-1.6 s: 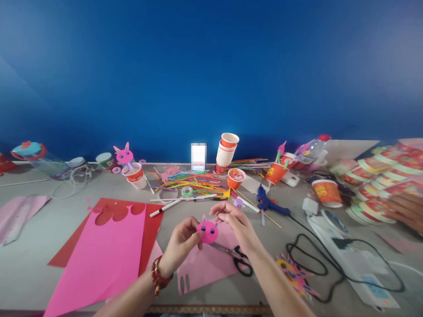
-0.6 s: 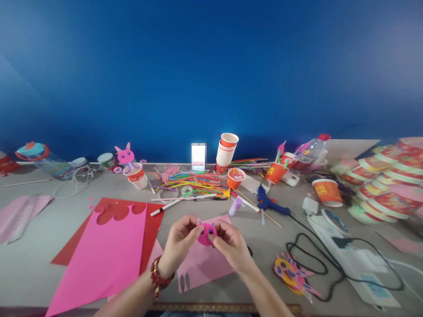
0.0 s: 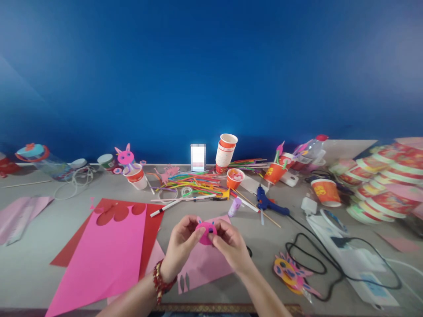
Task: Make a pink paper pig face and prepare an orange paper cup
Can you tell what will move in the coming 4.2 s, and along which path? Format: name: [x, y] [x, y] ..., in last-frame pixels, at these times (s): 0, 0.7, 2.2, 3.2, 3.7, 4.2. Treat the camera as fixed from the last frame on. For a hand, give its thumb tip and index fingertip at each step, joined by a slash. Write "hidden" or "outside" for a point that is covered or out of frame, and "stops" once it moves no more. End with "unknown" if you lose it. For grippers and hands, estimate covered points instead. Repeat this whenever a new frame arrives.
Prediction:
pink paper pig face: [206, 232] [207, 237] [206, 230] [205, 224] [204, 221] [204, 220]
left hand: [203, 226]/[202, 224] [202, 240]/[205, 240] [206, 229]/[204, 230] [199, 222]/[197, 226] stops

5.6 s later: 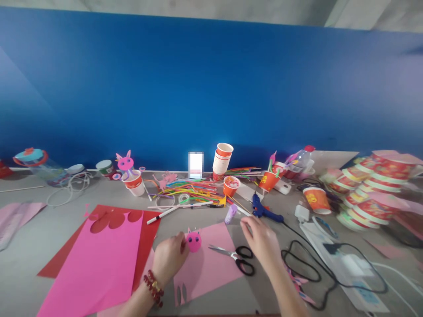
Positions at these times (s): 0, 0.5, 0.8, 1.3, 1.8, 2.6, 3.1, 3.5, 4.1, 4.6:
white marker with red end: [242, 210] [241, 210] [257, 200] [214, 264] [222, 282] [219, 246] [215, 242] [213, 242] [214, 242] [216, 240]
red marker cap: hidden hidden [247, 188] [196, 267] [197, 291] [190, 270] stops
left hand: [183, 243]/[183, 248] [187, 249]/[184, 248] [189, 247]/[186, 247] [199, 269]/[193, 270] [200, 299]/[184, 316] [193, 275]/[196, 265] [193, 274]/[192, 270] stops
right hand: [244, 224]/[242, 225] [247, 212]/[246, 214] [260, 205]/[261, 204] [212, 256]/[215, 267] [210, 271]/[217, 287] [209, 242]/[211, 246] [207, 238]/[210, 246] [205, 239]/[208, 246] [207, 238]/[211, 246] [209, 235]/[213, 244]

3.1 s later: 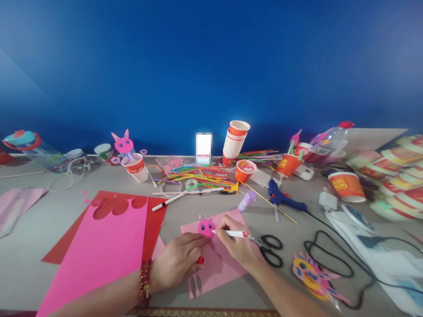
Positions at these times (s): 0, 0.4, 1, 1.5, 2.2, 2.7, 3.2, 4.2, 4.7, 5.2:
white marker with red end: [232, 233] [230, 234] [231, 234] [234, 233] [223, 229] [223, 229] [221, 230] [224, 228] [236, 232] [233, 242]
red marker cap: [200, 260] [201, 260] [200, 260] [200, 260] [201, 262] [202, 263] [202, 262] [201, 262] [198, 254] [204, 248]
left hand: [205, 266]/[204, 260] [205, 267]/[202, 260] [205, 267]/[204, 257] [205, 267]/[202, 259] [205, 266]/[201, 261] [204, 267]/[201, 261] [205, 266]/[201, 261] [205, 266]/[202, 260] [203, 260]/[207, 248] [209, 252]/[212, 245]
right hand: [219, 227]/[223, 236] [217, 228]/[221, 236] [219, 227]/[224, 236] [221, 224]/[226, 234] [213, 228]/[215, 235] [213, 227]/[215, 234] [210, 228]/[212, 234] [214, 225]/[216, 233] [224, 227]/[225, 236] [221, 242]/[222, 248]

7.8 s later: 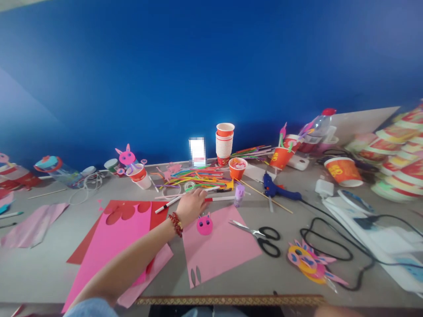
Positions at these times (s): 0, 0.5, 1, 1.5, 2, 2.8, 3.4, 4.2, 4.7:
pink paper pig face: [204, 225] [204, 225] [204, 225] [203, 223] [204, 222] [204, 224] [206, 219] [205, 214] [202, 212]
left hand: [208, 202]/[207, 198] [208, 237]/[197, 222] [204, 232]/[200, 219] [203, 231]/[199, 220] [205, 231]/[199, 220] [204, 230]/[199, 220] [199, 223]/[193, 223] [197, 213]/[195, 222] [194, 211]/[191, 219]

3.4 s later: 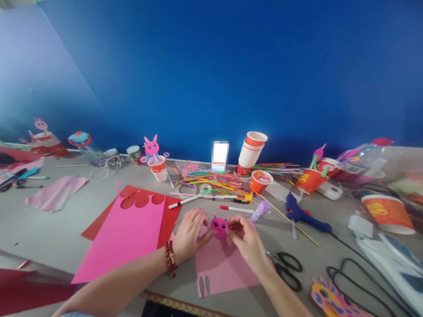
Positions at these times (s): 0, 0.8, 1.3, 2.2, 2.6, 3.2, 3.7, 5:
pink paper pig face: [219, 227] [220, 222] [217, 219] [192, 203] stops
orange paper cup: [255, 143] [255, 143] [255, 143] [255, 143] [255, 143] [255, 143] [258, 127] [224, 218]
left hand: [214, 230]/[208, 229] [216, 220]/[211, 228] [211, 217]/[206, 224] [185, 203]/[182, 208] [222, 194]/[227, 192] [255, 144]/[256, 141] [253, 128]/[248, 127] [213, 211]/[212, 219]
right hand: [226, 229]/[229, 226] [227, 223]/[228, 226] [227, 223]/[229, 230] [225, 229]/[228, 236] [225, 233]/[225, 236] [223, 234]/[224, 239] [226, 229]/[226, 234] [227, 233]/[227, 216]

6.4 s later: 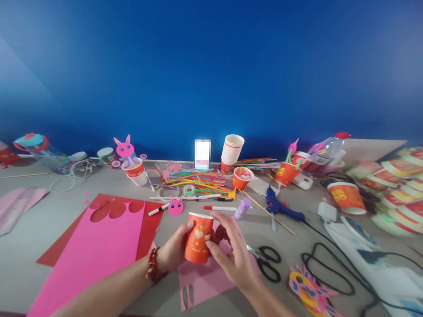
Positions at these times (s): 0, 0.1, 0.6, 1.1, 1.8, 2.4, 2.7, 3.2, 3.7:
left hand: [194, 219]/[211, 231] [197, 228]/[209, 220] [206, 249]/[203, 209] [207, 258]/[201, 219] [202, 237]/[206, 215] [194, 224]/[210, 232] [200, 224]/[209, 228] [196, 228]/[209, 221] [198, 226]/[207, 218]
right hand: [211, 240]/[215, 215] [211, 239]/[211, 218] [215, 244]/[221, 215] [213, 247]/[218, 218] [213, 238]/[215, 215] [217, 227]/[213, 216] stops

